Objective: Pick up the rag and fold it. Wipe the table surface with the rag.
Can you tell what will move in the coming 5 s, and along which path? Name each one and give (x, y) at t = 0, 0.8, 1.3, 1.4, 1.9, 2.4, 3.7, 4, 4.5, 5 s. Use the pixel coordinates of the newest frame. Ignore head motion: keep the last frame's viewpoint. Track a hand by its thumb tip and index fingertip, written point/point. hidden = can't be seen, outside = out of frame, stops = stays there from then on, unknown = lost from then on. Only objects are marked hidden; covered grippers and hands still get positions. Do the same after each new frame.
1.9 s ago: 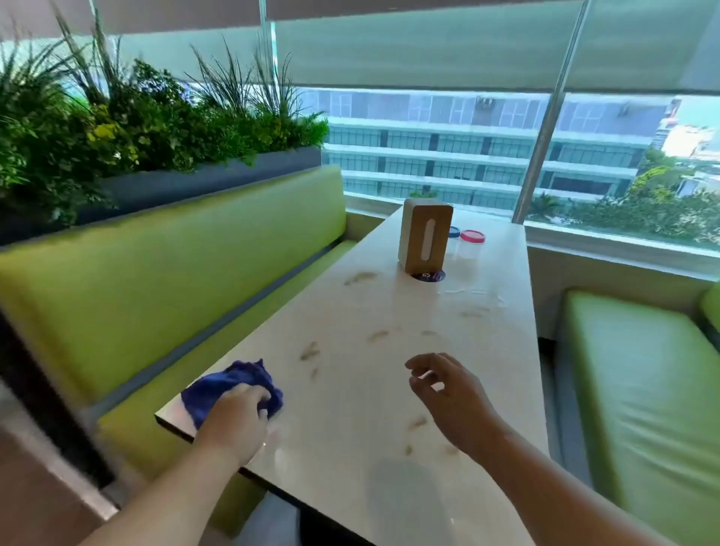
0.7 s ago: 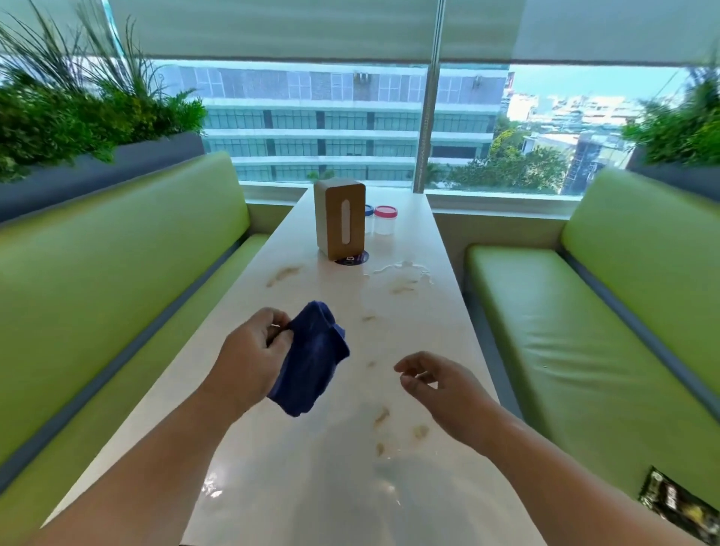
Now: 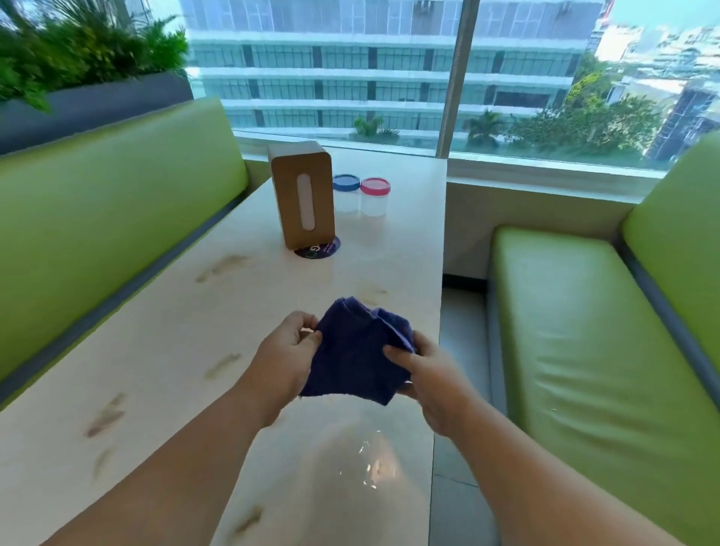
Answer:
blue rag: (356, 352) (382, 336) (421, 246) (417, 260) (418, 264) (412, 248) (409, 264) (414, 276) (426, 277) (424, 295)
left hand: (316, 330)/(328, 333) (349, 310)/(364, 304) (322, 302)/(328, 298) (330, 303)/(333, 298) (329, 308)/(319, 297) (329, 309)/(319, 296) (337, 307)/(321, 290) (337, 309)/(321, 292) (337, 314)/(321, 301) (350, 319)/(332, 310)
right hand: (385, 352)/(383, 331) (381, 333)/(371, 304) (418, 248)/(413, 240) (411, 264)/(403, 257) (415, 272)/(400, 257) (409, 250)/(395, 240) (408, 271)/(384, 262) (409, 286)/(387, 274) (424, 285)/(399, 273) (425, 305)/(395, 295)

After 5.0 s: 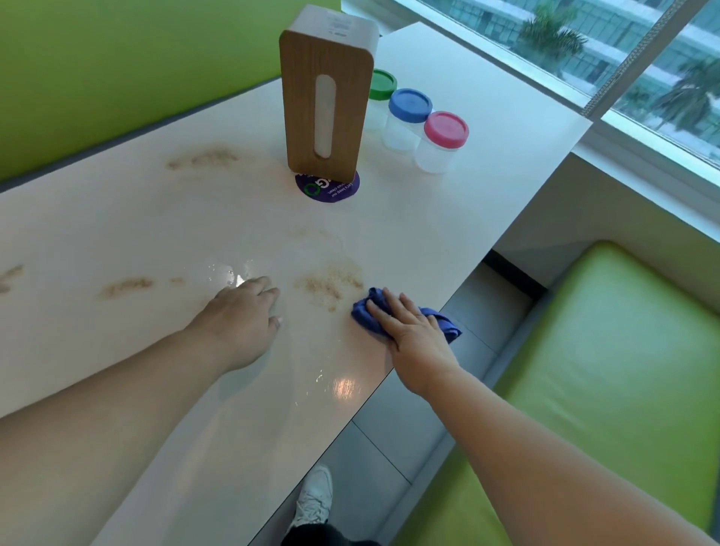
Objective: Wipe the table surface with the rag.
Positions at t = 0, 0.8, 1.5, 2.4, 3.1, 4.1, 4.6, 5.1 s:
blue rag: (402, 317) (370, 345) (378, 338) (397, 281) (373, 271) (365, 268) (384, 300) (397, 315)
left hand: (283, 309)/(278, 282) (268, 325)/(267, 297) (263, 324)/(266, 296) (261, 315)/(267, 289) (263, 315)/(267, 292) (245, 306)/(242, 276) stops
right hand: (395, 330)/(367, 297) (357, 360)/(327, 333) (372, 355)/(338, 331) (393, 294)/(365, 259) (366, 284)/(333, 259) (355, 280)/(322, 254) (379, 312)/(345, 288) (388, 329)/(356, 305)

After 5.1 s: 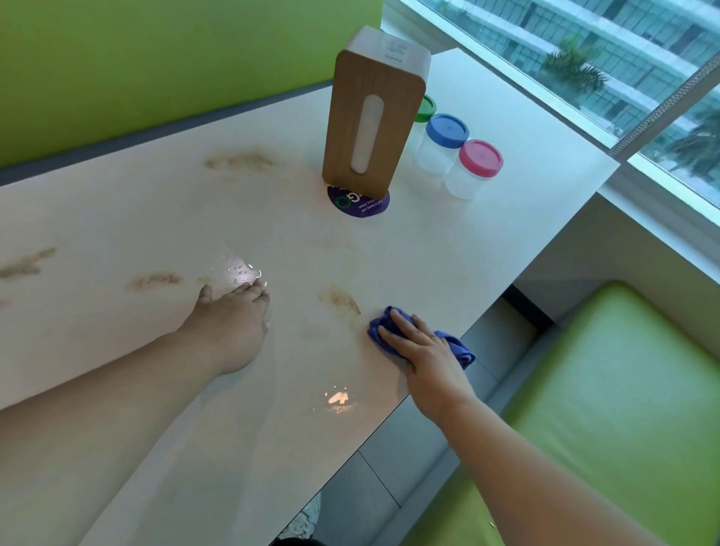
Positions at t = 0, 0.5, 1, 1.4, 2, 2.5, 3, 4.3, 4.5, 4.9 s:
blue rag: (417, 339) (397, 322) (384, 314) (372, 300) (377, 312) (378, 307) (373, 305) (362, 345) (328, 357) (325, 354)
left hand: (266, 316)/(266, 286) (267, 315)/(266, 285) (289, 339)/(271, 281) (288, 343)/(272, 280) (286, 345)/(270, 281) (284, 345)/(270, 282) (283, 347)/(270, 283) (218, 392)/(186, 315) (218, 402)/(189, 326) (217, 405)/(190, 327)
right hand: (407, 352)/(378, 324) (388, 335)/(359, 303) (370, 326)/(340, 300) (355, 313)/(329, 284) (370, 325)/(337, 302) (370, 320)/(336, 295) (364, 318)/(329, 289) (349, 353)/(319, 329) (311, 372)/(277, 352) (316, 364)/(285, 338)

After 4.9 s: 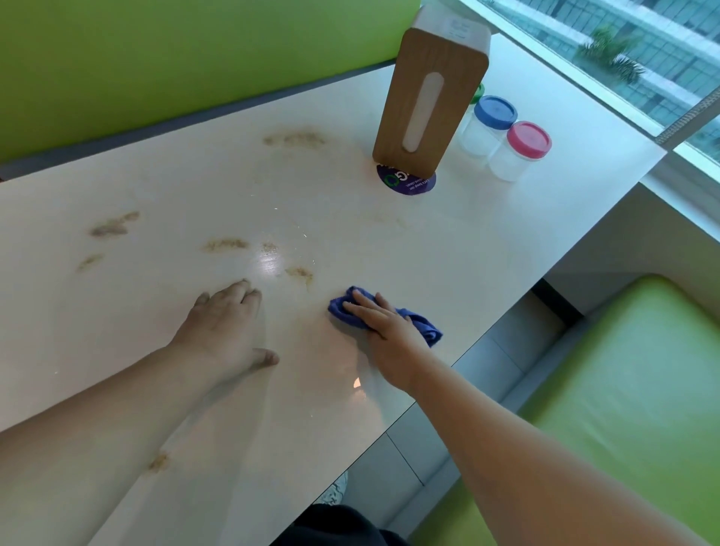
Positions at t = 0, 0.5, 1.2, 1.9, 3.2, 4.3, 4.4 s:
blue rag: (381, 316) (342, 363) (362, 363) (362, 327) (401, 218) (349, 203) (348, 200)
left hand: (287, 355)/(260, 285) (287, 355)/(261, 295) (278, 351)/(257, 284) (280, 330)/(256, 293) (297, 251)/(268, 200) (275, 224)/(243, 194) (254, 225)/(222, 202)
right hand: (373, 326)/(344, 301) (312, 384)/(291, 347) (343, 386)/(309, 366) (339, 346)/(312, 322) (380, 222)/(364, 199) (334, 211)/(313, 195) (329, 205)/(314, 189)

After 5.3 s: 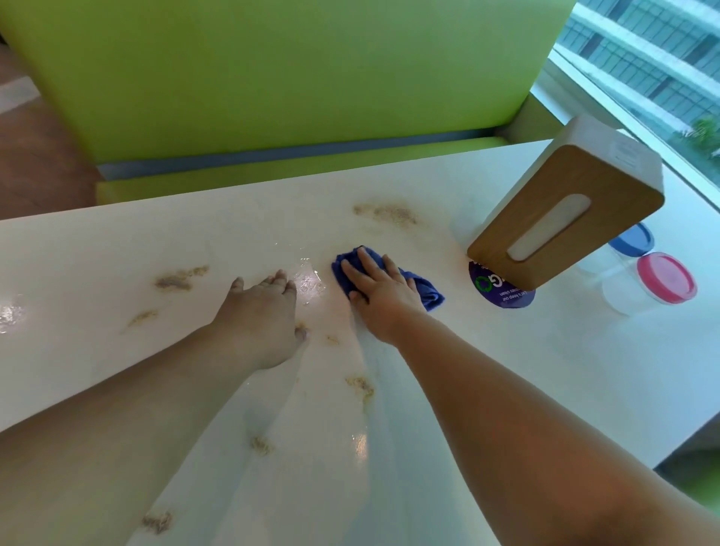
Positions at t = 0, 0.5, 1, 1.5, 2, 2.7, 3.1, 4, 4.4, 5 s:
blue rag: (384, 280) (399, 329) (424, 357) (422, 378) (407, 384) (411, 430) (410, 391) (410, 463) (350, 428) (301, 414)
left hand: (311, 323)/(292, 274) (309, 323)/(291, 276) (307, 321)/(290, 275) (299, 374)/(260, 297) (282, 395)/(247, 311) (279, 395)/(246, 311) (280, 396)/(248, 312) (259, 374)/(237, 325) (144, 418)/(153, 377) (126, 432)/(150, 382)
right hand: (353, 287)/(343, 259) (377, 340)/(354, 312) (404, 368)/(379, 338) (404, 380)/(384, 349) (380, 393)/(361, 358) (386, 445)/(361, 407) (378, 399)/(366, 356) (382, 475)/(363, 431) (328, 440)/(307, 399) (267, 424)/(254, 382)

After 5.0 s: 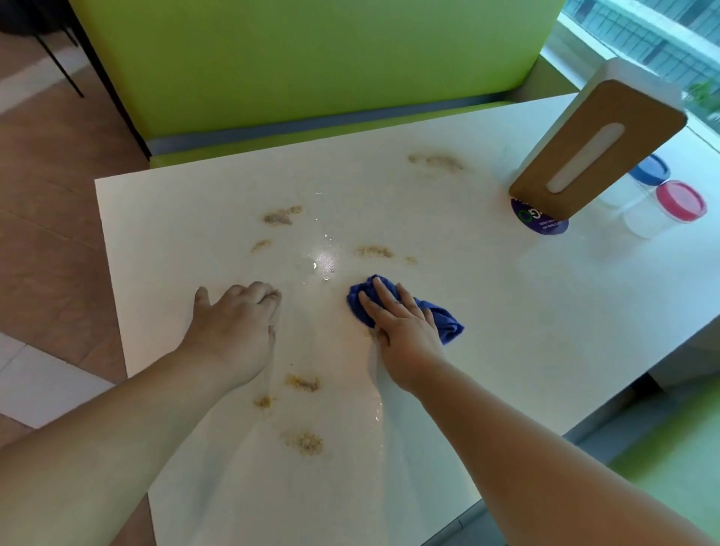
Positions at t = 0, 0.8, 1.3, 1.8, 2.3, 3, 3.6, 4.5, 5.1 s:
blue rag: (402, 310) (381, 330) (354, 324) (363, 347) (405, 377) (412, 434) (435, 441) (395, 466) (360, 487)
left hand: (278, 321)/(283, 289) (274, 328)/(281, 291) (271, 322)/(280, 285) (269, 322)/(282, 285) (258, 356)/(269, 309) (255, 384)/(260, 330) (255, 385)/(259, 333) (258, 386)/(260, 331) (253, 381)/(259, 331)
right hand: (377, 319)/(360, 290) (353, 339)/(334, 310) (330, 339)/(309, 308) (340, 361)/(318, 332) (379, 389)/(358, 356) (390, 449)/(363, 416) (417, 456)/(385, 427) (358, 458)/(405, 404) (339, 502)/(377, 425)

